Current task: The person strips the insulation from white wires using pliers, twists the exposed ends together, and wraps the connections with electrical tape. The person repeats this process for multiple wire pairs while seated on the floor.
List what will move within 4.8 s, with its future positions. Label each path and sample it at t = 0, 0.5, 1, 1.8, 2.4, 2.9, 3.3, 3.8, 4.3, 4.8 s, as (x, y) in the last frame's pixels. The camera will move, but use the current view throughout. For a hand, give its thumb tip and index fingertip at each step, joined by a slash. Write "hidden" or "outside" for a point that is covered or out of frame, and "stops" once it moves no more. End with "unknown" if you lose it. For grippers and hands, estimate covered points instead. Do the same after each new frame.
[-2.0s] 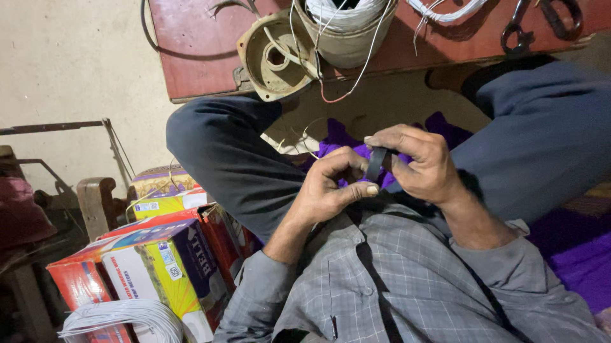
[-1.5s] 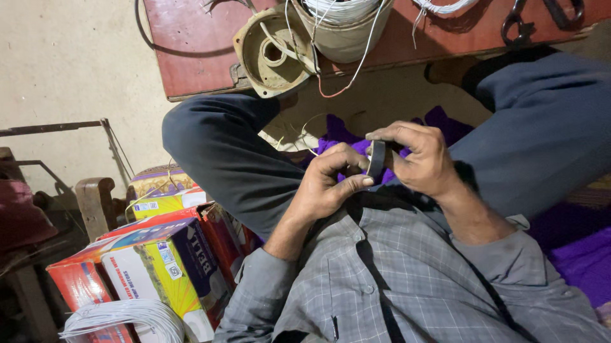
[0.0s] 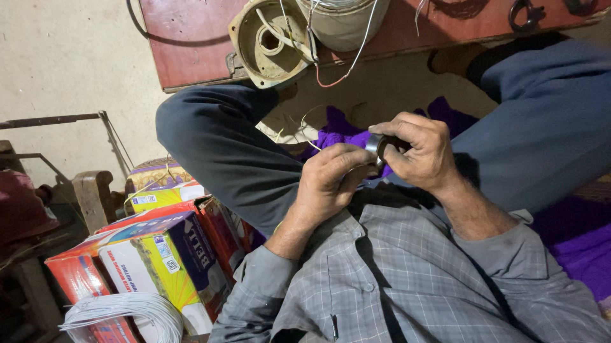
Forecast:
black electrical tape roll: (378, 151) (377, 150) (382, 154) (382, 162) (382, 162) (383, 163) (383, 160) (381, 161) (378, 159) (374, 159)
left hand: (370, 171)/(371, 156) (367, 170)/(367, 159) (364, 162)/(364, 146) (365, 166)/(363, 155) (363, 166)/(364, 156) (364, 163)/(365, 155) (362, 162)/(365, 152) (360, 168)/(358, 157) (354, 155)/(361, 150) (352, 152)/(353, 155)
right hand: (386, 141)/(375, 128) (388, 141)/(375, 128) (384, 143)/(377, 131) (382, 150)/(377, 140) (380, 151)/(379, 142) (384, 151)/(380, 140) (383, 149)/(382, 138) (380, 150)/(377, 139) (380, 149)/(375, 142) (377, 153)/(372, 140)

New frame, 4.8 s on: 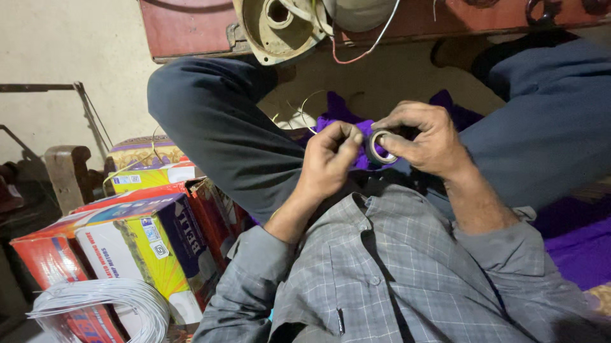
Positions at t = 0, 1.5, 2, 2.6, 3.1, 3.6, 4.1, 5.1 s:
black electrical tape roll: (382, 148) (394, 66) (367, 72) (368, 77) (374, 84) (378, 87) (373, 96) (377, 85)
spliced white and red wire: (370, 50) (381, 49) (369, 62) (368, 61) (370, 61) (371, 60) (372, 64) (375, 67)
left hand: (360, 139)/(360, 142) (377, 62)/(372, 73) (339, 78)/(351, 42) (340, 75)/(349, 66) (347, 61)/(349, 69) (357, 70)/(351, 68) (347, 89)/(354, 61) (355, 86)/(344, 82)
right hand: (385, 141)/(381, 128) (403, 61)/(408, 50) (377, 65)/(371, 49) (376, 66)/(371, 52) (377, 74)/(374, 59) (383, 82)/(376, 64) (384, 90)/(380, 72) (381, 79)/(366, 64)

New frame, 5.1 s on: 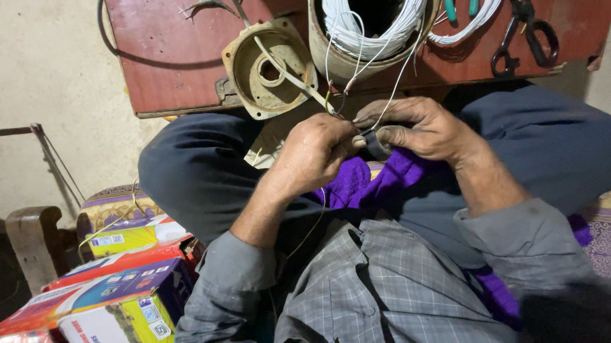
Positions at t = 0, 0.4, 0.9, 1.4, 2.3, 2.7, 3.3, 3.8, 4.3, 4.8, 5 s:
black electrical tape roll: (376, 144) (384, 150) (385, 144) (385, 137) (367, 136) (378, 136) (358, 128) (380, 142) (358, 140) (387, 142) (380, 147)
spliced white and red wire: (373, 128) (372, 129) (383, 115) (377, 126) (377, 122) (383, 121) (378, 121) (376, 127) (379, 122) (386, 129) (380, 133)
left hand: (356, 146)/(345, 143) (350, 146)/(351, 136) (351, 147)/(358, 129) (364, 149)/(351, 89) (352, 150)/(355, 134) (358, 142)/(363, 126) (356, 148)/(354, 133) (356, 143)/(359, 124) (355, 152)/(355, 130) (364, 144)/(366, 123) (361, 148)/(364, 127)
right hand: (380, 139)/(363, 124) (387, 132)/(373, 130) (363, 114)/(366, 101) (383, 134)/(372, 115) (377, 152)/(372, 126) (378, 120)/(369, 117) (377, 136)/(376, 118) (387, 132)/(370, 122) (380, 144)/(373, 127) (392, 137)/(368, 120) (389, 144)/(370, 131)

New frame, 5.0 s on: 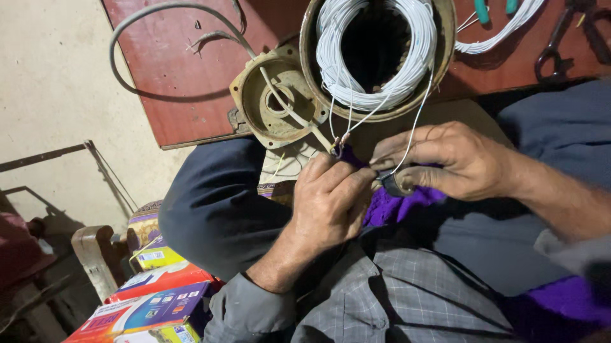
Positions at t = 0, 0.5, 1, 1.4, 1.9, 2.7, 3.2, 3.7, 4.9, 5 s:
black electrical tape roll: (394, 183) (392, 192) (388, 180) (411, 192) (366, 152) (415, 184) (416, 186) (417, 188) (374, 155) (366, 146)
spliced white and red wire: (392, 171) (385, 166) (403, 157) (394, 167) (394, 157) (387, 169) (406, 154) (395, 169) (409, 115) (418, 108)
right hand: (404, 181)/(384, 165) (417, 182)/(390, 183) (378, 162)/(366, 155) (403, 171)/(388, 171) (382, 169)/(372, 149) (407, 166)/(386, 164) (388, 163)/(371, 151) (407, 165)/(392, 160) (391, 185)/(386, 147) (375, 165)/(380, 130)

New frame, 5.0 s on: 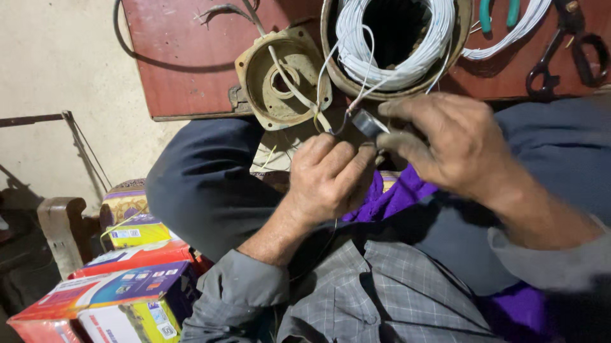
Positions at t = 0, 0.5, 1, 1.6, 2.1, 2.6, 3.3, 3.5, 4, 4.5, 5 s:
black electrical tape roll: (371, 127) (377, 132) (389, 154) (378, 169) (379, 139) (372, 126) (383, 162) (383, 162) (370, 161) (368, 117) (374, 142)
spliced white and red wire: (426, 94) (385, 151) (384, 152) (372, 153) (355, 150) (370, 148) (374, 148) (373, 149) (358, 152) (368, 147) (371, 151)
left hand: (372, 162)/(374, 146) (361, 172)/(361, 152) (378, 145)/(369, 121) (378, 159)/(382, 147) (362, 149)/(361, 144) (365, 154)/(357, 143) (378, 153)/(376, 135) (376, 155)/(377, 141) (365, 153)/(371, 154) (357, 164)/(352, 145) (360, 137)/(360, 127)
right hand: (377, 147)/(387, 112) (404, 152)/(392, 134) (404, 152)/(390, 142) (405, 153)/(384, 140) (395, 147)/(393, 129) (377, 140)/(403, 129) (396, 156)/(386, 136) (396, 155)/(387, 135) (392, 161)/(389, 137) (381, 147)/(398, 132) (384, 155)/(406, 138)

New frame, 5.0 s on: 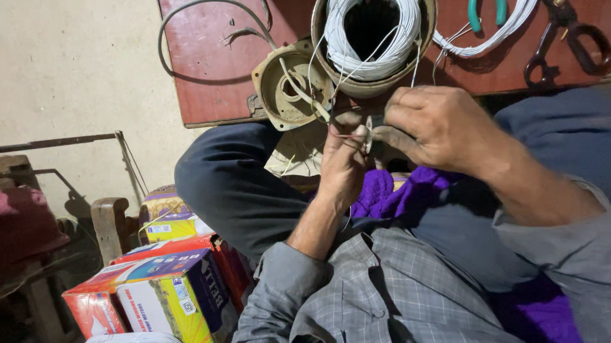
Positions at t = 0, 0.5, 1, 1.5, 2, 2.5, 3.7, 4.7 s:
black electrical tape roll: (372, 135) (376, 149) (380, 156) (360, 135) (380, 148) (380, 157) (376, 153) (366, 115)
spliced white and red wire: (364, 137) (365, 139) (368, 136) (335, 137) (364, 139) (367, 139) (364, 138) (362, 139)
left hand: (359, 130)/(360, 122) (370, 148)/(374, 122) (377, 151)/(377, 140) (362, 142)/(369, 139) (367, 148)/(360, 137) (376, 150)/(378, 141) (370, 150)/(369, 121) (344, 140)/(356, 111)
right hand: (375, 140)/(395, 124) (390, 145)/(376, 125) (391, 144)/(378, 125) (383, 144)/(382, 126) (372, 137)/(388, 122) (390, 144)/(379, 130) (385, 145)/(372, 128) (366, 135)/(386, 129)

